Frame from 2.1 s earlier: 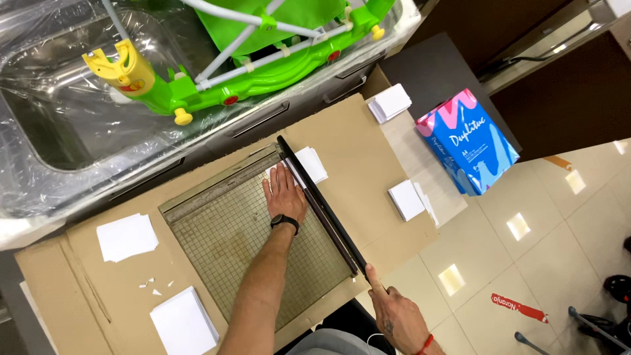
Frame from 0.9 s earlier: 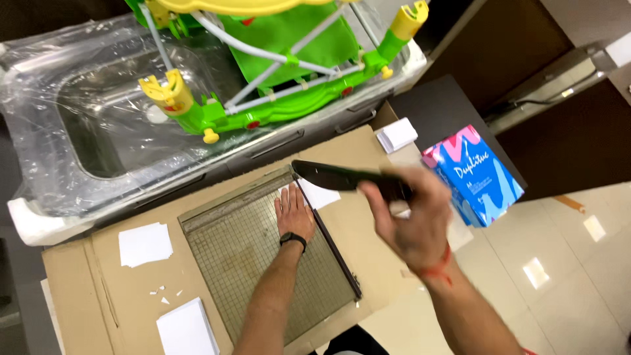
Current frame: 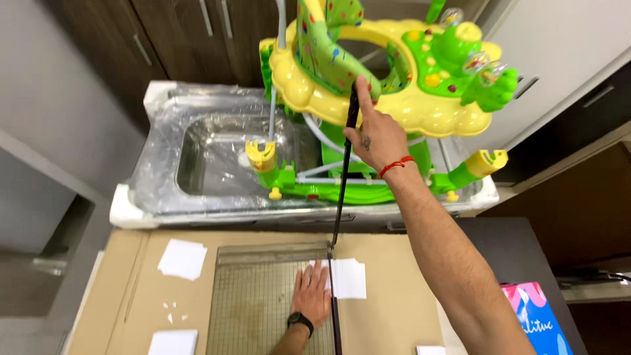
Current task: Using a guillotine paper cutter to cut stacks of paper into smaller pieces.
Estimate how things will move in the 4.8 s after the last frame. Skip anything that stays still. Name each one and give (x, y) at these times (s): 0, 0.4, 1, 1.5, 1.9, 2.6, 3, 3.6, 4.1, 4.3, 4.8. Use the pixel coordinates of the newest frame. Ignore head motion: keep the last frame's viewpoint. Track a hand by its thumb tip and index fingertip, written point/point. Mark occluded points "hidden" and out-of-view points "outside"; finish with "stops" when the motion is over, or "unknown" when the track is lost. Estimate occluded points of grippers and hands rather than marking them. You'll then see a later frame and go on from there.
black guillotine blade arm with handle: (346, 163) (354, 200) stops
small bunch of white paper pieces: (322, 276) (330, 275) (355, 279) stops
thin bunch of white paper sheets: (173, 345) (173, 345) (173, 345) (173, 345) (173, 345) (173, 345) (173, 345) outside stops
left hand: (330, 289)/(327, 266) (317, 287)/(310, 261) (322, 290)/(318, 268) (325, 291)/(319, 267) (324, 353)/(314, 326) outside outside outside outside outside outside
right hand: (346, 132)/(365, 81) (346, 275)/(348, 271) (363, 289)/(365, 292) outside outside outside outside outside outside outside/(173, 354) outside

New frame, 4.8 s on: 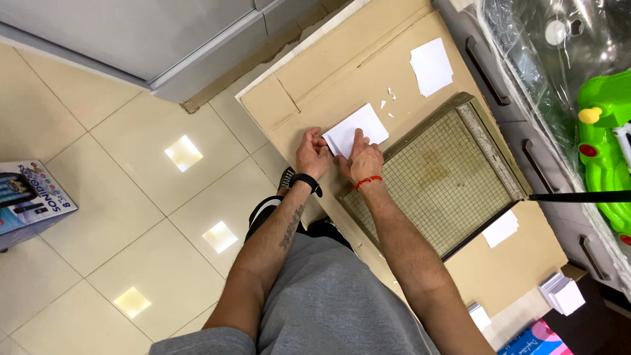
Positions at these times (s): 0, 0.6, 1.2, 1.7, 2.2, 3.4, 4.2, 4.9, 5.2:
thin bunch of white paper sheets: (356, 133) (356, 133) (356, 132) (355, 131) (403, 162) (448, 231) (444, 236) (445, 251) (483, 230)
left hand: (324, 148)/(320, 129) (325, 149)/(320, 129) (324, 147)/(334, 135) (324, 149)/(334, 134) (368, 159)/(359, 124) (438, 222)/(445, 217) (430, 220)/(423, 224) (445, 244)/(430, 235) (468, 220)/(472, 214)
right hand: (338, 158)/(358, 133) (340, 154)/(360, 129) (337, 153)/(359, 128) (348, 151)/(357, 130) (415, 177)/(418, 174) (452, 245)/(455, 239) (457, 251)/(456, 249) (447, 262)/(443, 263) (483, 245)/(477, 246)

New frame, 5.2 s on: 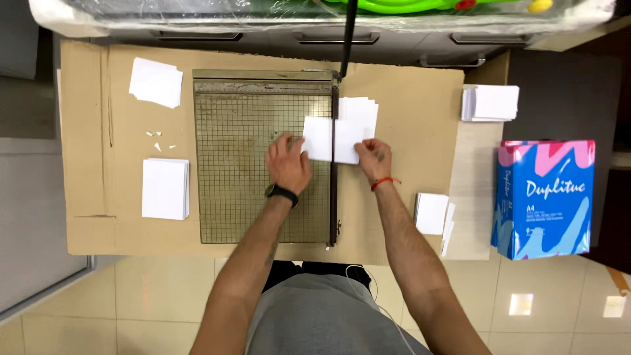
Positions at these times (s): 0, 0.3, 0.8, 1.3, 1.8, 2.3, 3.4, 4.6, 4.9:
black guillotine blade arm with handle: (351, 18) (351, 18) (351, 18) (351, 18) (351, 18) (351, 18) (365, 41) (341, 176) (344, 183)
thin bunch of white paper sheets: (332, 140) (338, 119) (339, 113) (340, 112) (341, 114) (335, 113) (326, 117) stops
left hand: (304, 151)/(303, 142) (323, 130)/(314, 109) (328, 129)/(317, 106) (328, 128)/(316, 104) (328, 128)/(320, 105) (327, 129)/(326, 106) (329, 132)/(329, 107) (326, 136)/(328, 111) (328, 130)/(329, 105)
right hand: (354, 147)/(355, 151) (364, 123)/(365, 126) (358, 115)/(360, 118) (358, 114)/(361, 116) (361, 118)/(364, 120) (401, 83)/(413, 65) outside (329, 263)/(342, 244) (343, 286)/(351, 262)

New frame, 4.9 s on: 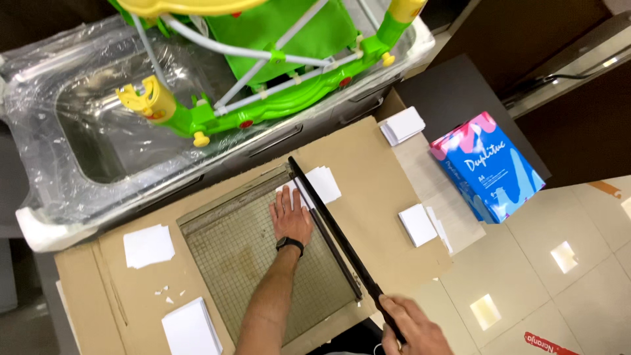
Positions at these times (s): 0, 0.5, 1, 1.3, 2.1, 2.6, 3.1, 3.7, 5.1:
black guillotine blade arm with handle: (340, 240) (293, 138) (263, 70) (285, 99) stops
thin bunch of white paper sheets: (296, 194) (292, 201) (296, 201) (296, 201) (327, 188) (323, 185) stops
left hand: (304, 206)/(295, 188) (305, 210)/(295, 191) (305, 209)/(290, 190) (299, 213)/(288, 193) (310, 214)/(299, 196) (307, 217)/(295, 197) (275, 338)/(261, 335) outside outside
right hand: (388, 324)/(382, 298) (265, 128)/(285, 99) (221, 16)/outside (251, 60)/(259, 6) (336, 193)/(336, 195) (352, 247)/(353, 244) (289, 309)/(294, 303) outside/(202, 346) outside/(197, 339)

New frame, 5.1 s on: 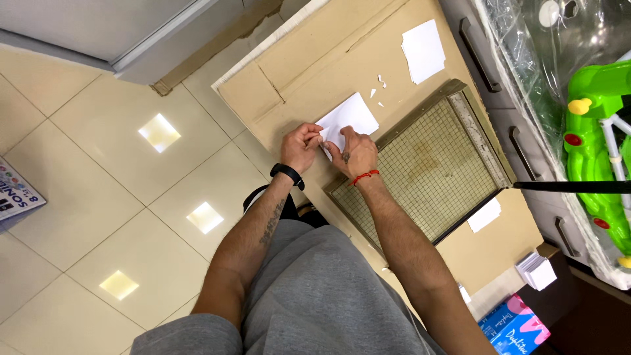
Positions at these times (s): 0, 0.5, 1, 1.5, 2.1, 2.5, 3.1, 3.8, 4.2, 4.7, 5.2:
left hand: (321, 137)/(323, 128) (324, 139)/(320, 123) (321, 142)/(319, 123) (318, 140)/(315, 124) (324, 138)/(324, 125) (326, 138)/(324, 126) (319, 136)/(318, 126) (325, 139)/(320, 133) (327, 139)/(326, 129) (333, 142)/(330, 127) (333, 141)/(331, 132)
right hand: (326, 144)/(343, 134) (331, 133)/(349, 124) (341, 139)/(351, 124) (340, 137)/(351, 124) (327, 135)/(349, 122) (328, 134)/(348, 122) (332, 133)/(348, 123) (326, 136)/(349, 122) (329, 134)/(348, 121) stops

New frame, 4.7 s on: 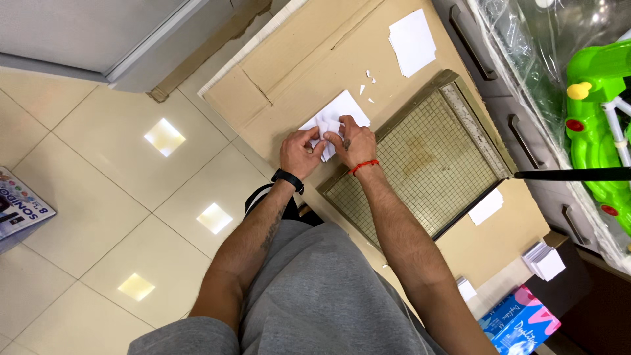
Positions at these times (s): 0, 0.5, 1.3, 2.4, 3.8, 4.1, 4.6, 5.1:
left hand: (325, 141)/(321, 126) (325, 140)/(323, 131) (320, 135)/(316, 143) (326, 138)/(325, 130) (310, 137)/(305, 124) (313, 134)/(310, 127) (315, 132)/(309, 121) (324, 133)/(324, 134)
right hand: (324, 133)/(340, 120) (323, 133)/(340, 119) (330, 128)/(342, 117) (325, 147)/(344, 118) (329, 133)/(345, 115) (326, 135)/(345, 116) (321, 142)/(342, 118) (326, 145)/(339, 123)

